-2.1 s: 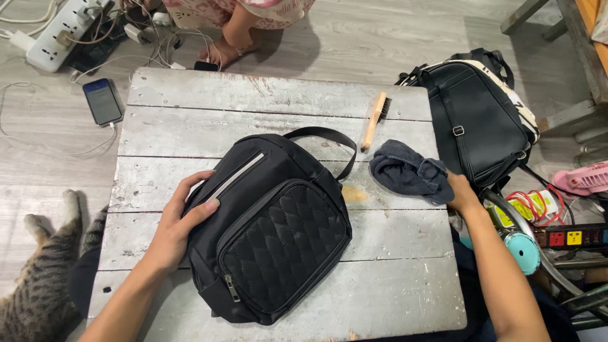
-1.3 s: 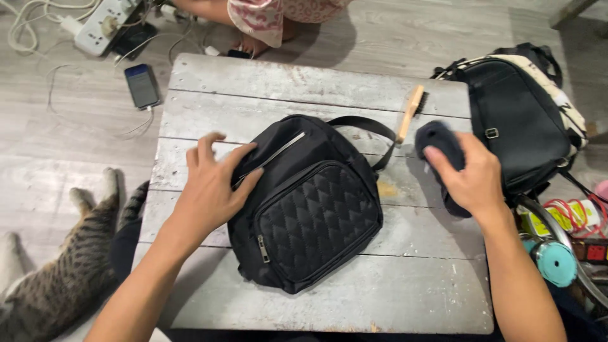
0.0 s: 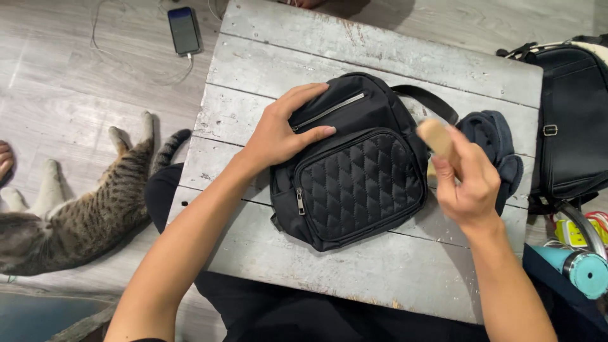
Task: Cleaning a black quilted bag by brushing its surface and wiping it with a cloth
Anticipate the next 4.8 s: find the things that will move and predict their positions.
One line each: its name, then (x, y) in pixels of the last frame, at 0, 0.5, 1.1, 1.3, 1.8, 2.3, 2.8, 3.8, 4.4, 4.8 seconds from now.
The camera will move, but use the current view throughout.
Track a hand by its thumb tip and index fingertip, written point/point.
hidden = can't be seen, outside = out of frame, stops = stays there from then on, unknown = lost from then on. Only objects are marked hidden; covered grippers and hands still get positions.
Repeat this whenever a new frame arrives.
black quilted backpack: (348, 161) (352, 161) (359, 153) (359, 152) (358, 154) (358, 155) (360, 155) (365, 161) stops
wooden brush: (440, 150) (357, 210) (458, 152) (462, 152) (431, 164) (407, 154) (453, 145) (413, 147) (406, 151) (406, 152)
left hand: (333, 130)/(328, 88) (320, 119)/(338, 109) (311, 118)/(339, 110) (313, 118)/(339, 110) (313, 119)/(340, 111) (338, 147)/(340, 114) (338, 152)/(341, 115) (344, 151)/(346, 119) (339, 138)/(345, 119) (338, 138)/(344, 119)
right hand: (442, 154)/(455, 129) (364, 215)/(354, 200) (477, 147)/(476, 118) (480, 147)/(473, 121) (419, 170)/(425, 149) (402, 170)/(398, 147) (452, 152)/(455, 127) (413, 160)/(408, 141) (403, 168)/(398, 148) (403, 168)/(398, 147)

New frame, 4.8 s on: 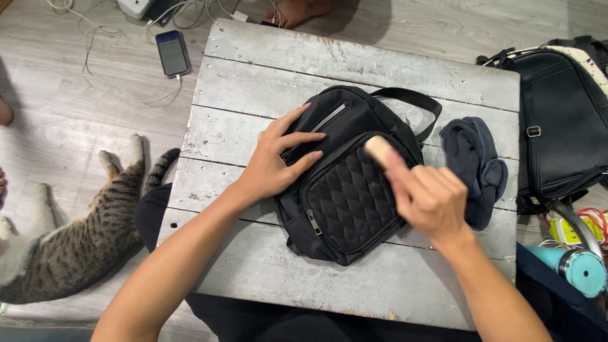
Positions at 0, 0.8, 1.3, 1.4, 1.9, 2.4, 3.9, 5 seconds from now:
wooden brush: (390, 162) (338, 213) (333, 215) (359, 186) (356, 188) (356, 186) (353, 196) (392, 167)
left hand: (321, 152)/(326, 135) (322, 152)/(327, 134) (322, 153)/(327, 135) (322, 154)/(328, 135) (321, 152)/(328, 134) (322, 152)/(327, 134) (310, 143)/(327, 135) (306, 141)/(322, 133)
right hand: (387, 179)/(380, 159) (348, 217)/(334, 201) (343, 219)/(329, 202) (369, 192)/(358, 176) (367, 198)/(354, 182) (368, 193)/(356, 178) (362, 202)/(349, 187) (395, 182)/(386, 165)

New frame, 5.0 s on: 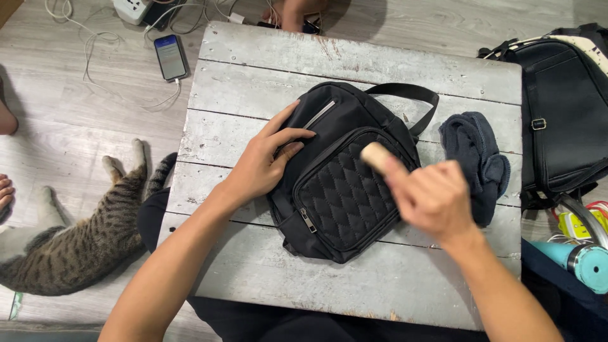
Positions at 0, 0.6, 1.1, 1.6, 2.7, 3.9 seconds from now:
black quilted backpack: (342, 171) (337, 171) (336, 168) (332, 166) (327, 158) (330, 157)
wooden brush: (388, 167) (400, 158) (396, 159) (398, 159) (392, 164) (358, 199)
left hand: (299, 143)/(315, 135) (297, 142)/(312, 134) (290, 139)/(309, 132) (287, 135)/(306, 129) (269, 136)/(293, 122) (308, 162)/(301, 125)
right hand: (392, 182)/(382, 165) (398, 175)/(390, 157) (398, 176)/(387, 156) (395, 176)/(390, 157) (395, 174)/(387, 161) (372, 206)/(358, 192)

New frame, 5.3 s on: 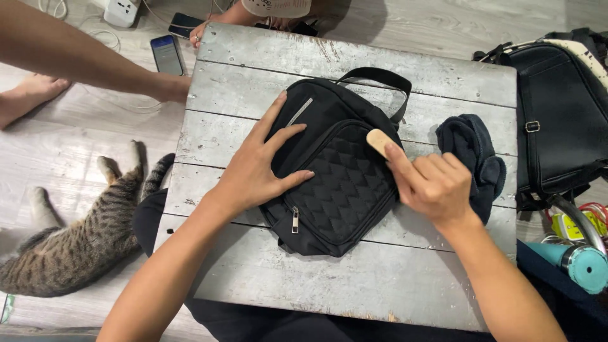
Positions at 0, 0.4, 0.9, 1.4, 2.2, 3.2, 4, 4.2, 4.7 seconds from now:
wooden brush: (390, 155) (383, 145) (341, 176) (334, 201) (396, 165) (346, 218) (433, 147) (421, 147) (417, 154)
dark blue-gray cloth: (473, 164) (473, 164) (473, 164) (473, 164) (473, 164) (473, 164) (473, 164) (473, 164) (465, 155)
left hand: (311, 173)/(307, 126) (317, 179)/(311, 130) (293, 153)/(311, 134) (297, 147)/(313, 133) (279, 134)/(303, 124) (267, 134)/(297, 120) (269, 133)/(297, 120) (269, 133)/(297, 120) (262, 141)/(293, 120)
right hand: (389, 161)/(386, 147) (386, 154)/(378, 139) (352, 183)/(340, 169) (349, 208)/(335, 192) (395, 179)/(386, 164) (360, 221)/(346, 205) (434, 156)/(451, 128) (423, 156)/(429, 134) (442, 154)/(472, 122)

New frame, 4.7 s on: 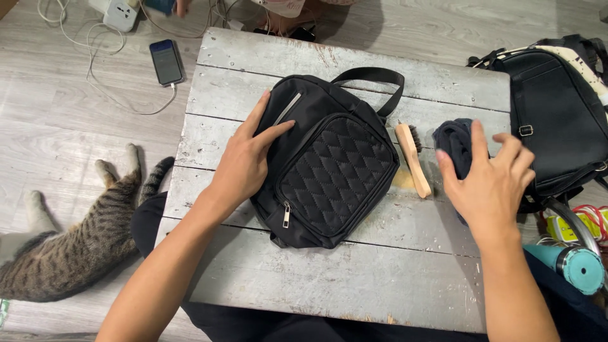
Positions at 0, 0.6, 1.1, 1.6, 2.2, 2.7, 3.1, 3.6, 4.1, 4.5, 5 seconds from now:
black quilted backpack: (323, 161) (327, 166) (326, 164) (328, 167) (327, 167) (328, 166) (328, 167) (321, 158) (328, 162) (328, 166) (312, 170)
wooden brush: (413, 160) (413, 160) (413, 160) (413, 160) (413, 160) (413, 160) (413, 160) (420, 151) (450, 140) (444, 147) (444, 142)
dark blue-gray cloth: (462, 157) (378, 186) (344, 163) (351, 171) (334, 225) (353, 237) (491, 118) (478, 139) stops
left hand: (262, 144)/(293, 123) (291, 150)/(299, 122) (296, 146)/(302, 122) (297, 152)/(303, 126) (296, 152)/(302, 128) (298, 153)/(303, 128) (280, 139)/(291, 116) (267, 131)/(278, 108) (267, 147)/(279, 111) (305, 125)/(312, 99) (267, 133)/(259, 112)
right hand: (439, 157)/(468, 125) (378, 187)/(387, 159) (317, 182)/(312, 169) (326, 186)/(320, 174) (332, 231)/(324, 218) (353, 240)/(344, 222) (479, 122)/(490, 104) (420, 163)/(424, 142) (445, 149)/(450, 133) (424, 157)/(436, 132) (429, 157)/(434, 134)

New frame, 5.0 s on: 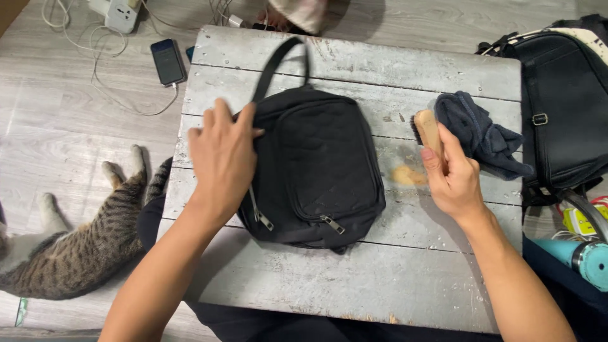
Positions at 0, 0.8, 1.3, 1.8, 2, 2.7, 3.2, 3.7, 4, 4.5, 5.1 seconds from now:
black quilted backpack: (306, 169) (283, 173) stops
wooden brush: (430, 141) (385, 178) (383, 179) (387, 171) (366, 202) (385, 180) (381, 186) (353, 213) (379, 182) (365, 198) (350, 221)
left hand: (259, 132)/(250, 112) (323, 218)/(337, 184) (325, 217)/(338, 198) (327, 232)/(312, 223) (331, 219)/(314, 213) (323, 219)/(332, 201) (323, 220)/(332, 201) unknown
right hand: (428, 152)/(434, 128) (382, 189)/(375, 164) (390, 188)/(383, 169) (391, 181)/(387, 159) (375, 209)/(361, 193) (395, 188)/(381, 180) (399, 190)/(376, 191) (380, 210)/(354, 213) (399, 187)/(377, 186) (390, 201)/(367, 200) (379, 213)/(350, 218)

